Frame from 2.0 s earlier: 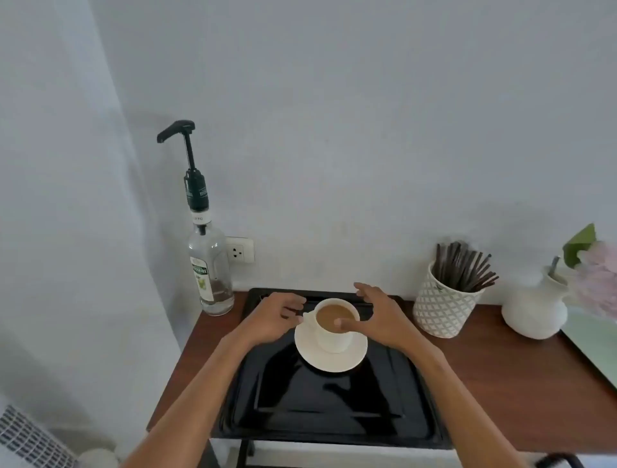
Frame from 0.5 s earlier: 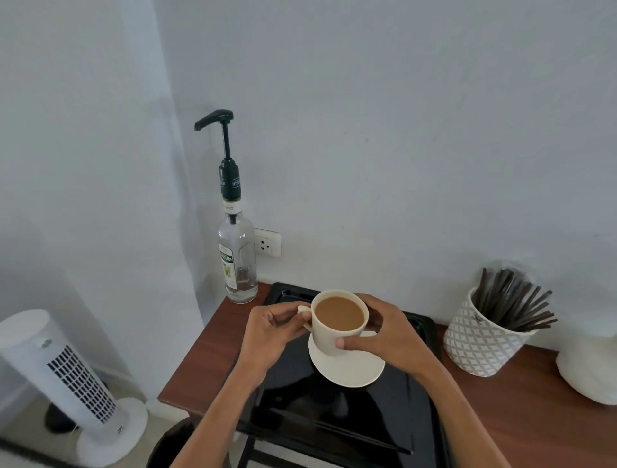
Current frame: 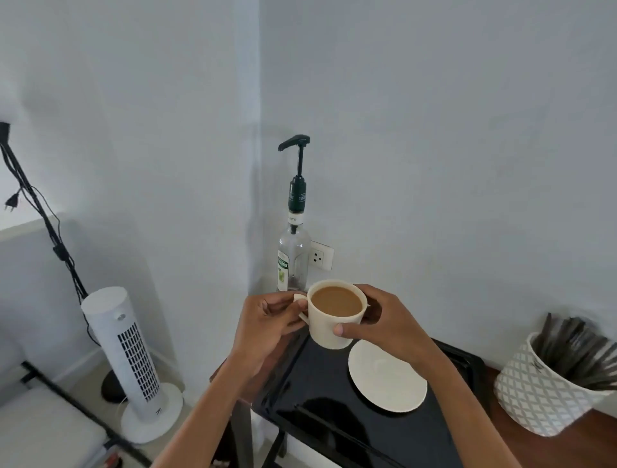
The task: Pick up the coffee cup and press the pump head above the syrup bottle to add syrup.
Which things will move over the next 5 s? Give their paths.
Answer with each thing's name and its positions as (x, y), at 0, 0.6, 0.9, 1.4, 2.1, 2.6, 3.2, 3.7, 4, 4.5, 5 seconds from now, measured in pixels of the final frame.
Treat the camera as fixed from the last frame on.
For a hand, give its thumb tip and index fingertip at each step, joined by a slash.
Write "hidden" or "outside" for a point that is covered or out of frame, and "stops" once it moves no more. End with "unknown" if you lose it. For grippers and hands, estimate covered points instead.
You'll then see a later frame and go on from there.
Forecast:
white coffee cup: (335, 313) (263, 249) (252, 223) (264, 195) (268, 173) stops
dark green syrup pump head: (297, 141) (297, 141) (297, 141) (297, 149) (302, 154) (300, 154) (298, 152) stops
left hand: (303, 300)/(311, 295) (234, 238)/(241, 233) (228, 212)/(233, 208) (240, 182)/(245, 179) (246, 162)/(249, 155) stops
right hand: (332, 330)/(337, 293) (292, 235)/(291, 216) (305, 120)/(299, 132) (276, 118)/(278, 153) (278, 131)/(279, 150) (280, 129)/(279, 151) (276, 119)/(279, 148) (280, 118)/(278, 149) (285, 117)/(279, 150) (285, 118)/(287, 157) (280, 108)/(281, 152)

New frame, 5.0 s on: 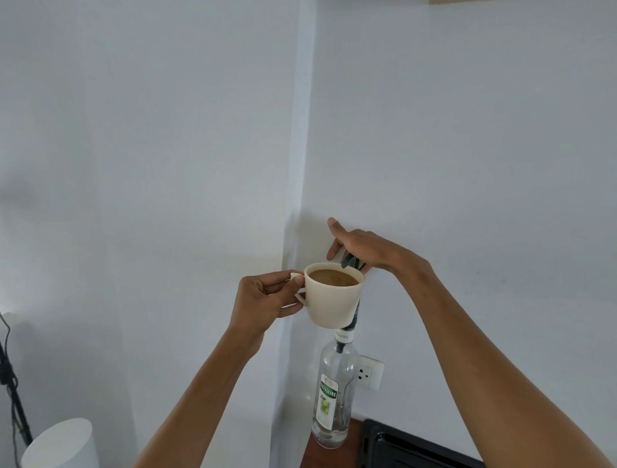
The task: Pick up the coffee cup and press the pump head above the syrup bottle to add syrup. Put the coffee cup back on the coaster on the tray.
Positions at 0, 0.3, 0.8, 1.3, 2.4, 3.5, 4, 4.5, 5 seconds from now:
white coffee cup: (334, 294) (335, 295) (331, 298) (333, 296) (334, 304) outside outside outside outside
left hand: (300, 278)/(307, 272) (302, 278)/(307, 272) (298, 282)/(304, 275) (300, 281)/(306, 275) (301, 286)/(308, 282) (432, 464)/(438, 451) outside outside outside
right hand: (330, 217)/(328, 260) (330, 216)/(327, 259) (335, 220)/(331, 262) (336, 221)/(334, 267) (387, 219)/(373, 236) outside/(499, 462) outside outside outside

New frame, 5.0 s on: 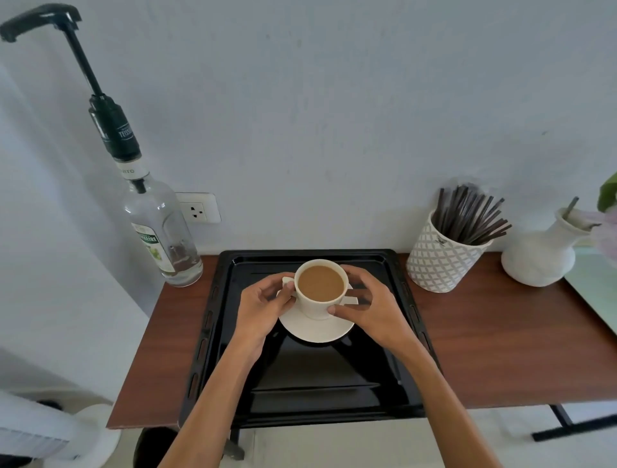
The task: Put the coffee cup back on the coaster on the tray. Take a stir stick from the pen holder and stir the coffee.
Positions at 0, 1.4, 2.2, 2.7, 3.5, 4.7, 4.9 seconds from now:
brown stir stick: hidden (496, 217) (359, 222) (348, 256) (334, 260) (335, 264) (337, 253)
right hand: (328, 310)/(337, 269) (498, 209)/(494, 210) (373, 177)/(368, 179) (347, 241)/(339, 253) (331, 241)/(328, 270) (328, 244)/(334, 276) (333, 231)/(338, 261)

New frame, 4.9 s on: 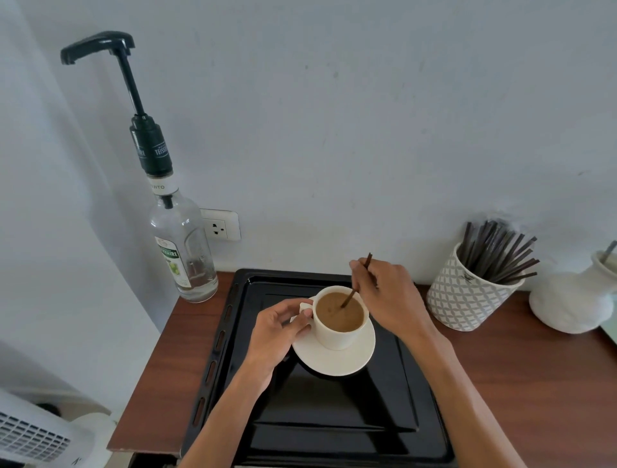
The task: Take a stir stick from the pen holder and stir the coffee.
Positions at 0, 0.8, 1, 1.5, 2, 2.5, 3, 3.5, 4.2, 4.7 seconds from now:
brown stir stick: (357, 282) (348, 284) (372, 284) (371, 292) (361, 295) (361, 292) (366, 287) (378, 287) (362, 295) (357, 290)
right hand: (354, 259)/(358, 290) (347, 263)/(347, 293) (367, 260)/(370, 292) (365, 270)/(369, 302) (359, 275)/(358, 305) (360, 276)/(356, 301) (364, 270)/(363, 297) (377, 269)/(376, 299) (364, 275)/(356, 302) (359, 268)/(351, 296)

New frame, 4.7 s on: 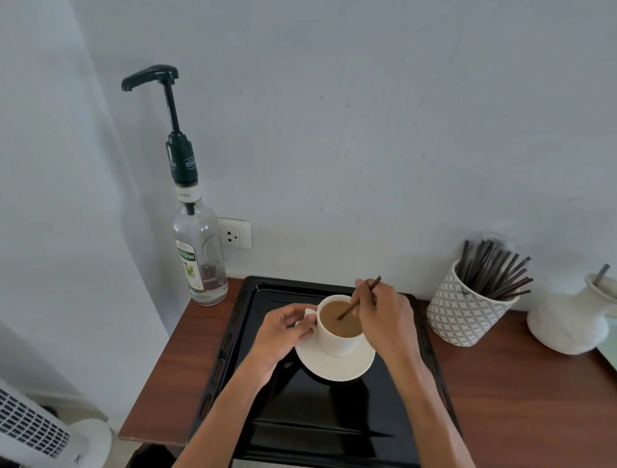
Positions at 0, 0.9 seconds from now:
brown stir stick: (360, 298) (402, 306)
left hand: (315, 317)/(321, 311) (302, 314)/(307, 307)
right hand: (362, 278)/(354, 304) (423, 282)/(398, 306)

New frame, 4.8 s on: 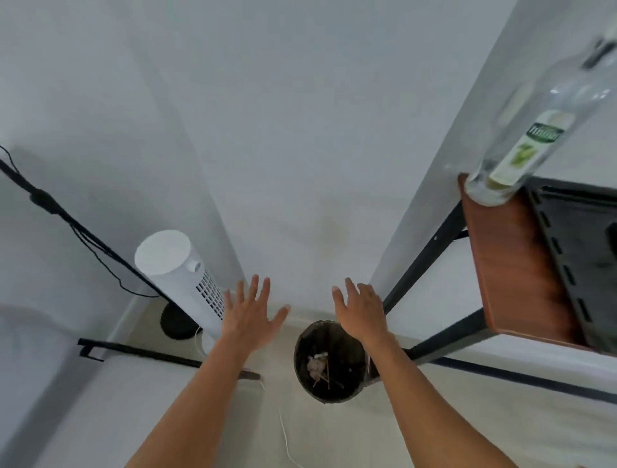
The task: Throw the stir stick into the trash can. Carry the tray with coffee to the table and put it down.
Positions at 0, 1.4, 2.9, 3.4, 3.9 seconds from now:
black tray: (584, 265) (584, 265) (581, 278) (590, 284) (604, 294)
left hand: (288, 304)/(266, 274) outside (586, 231)/(563, 199) (598, 238)/(572, 206) outside/(587, 224)
right hand: (336, 289)/(349, 278) outside outside outside outside

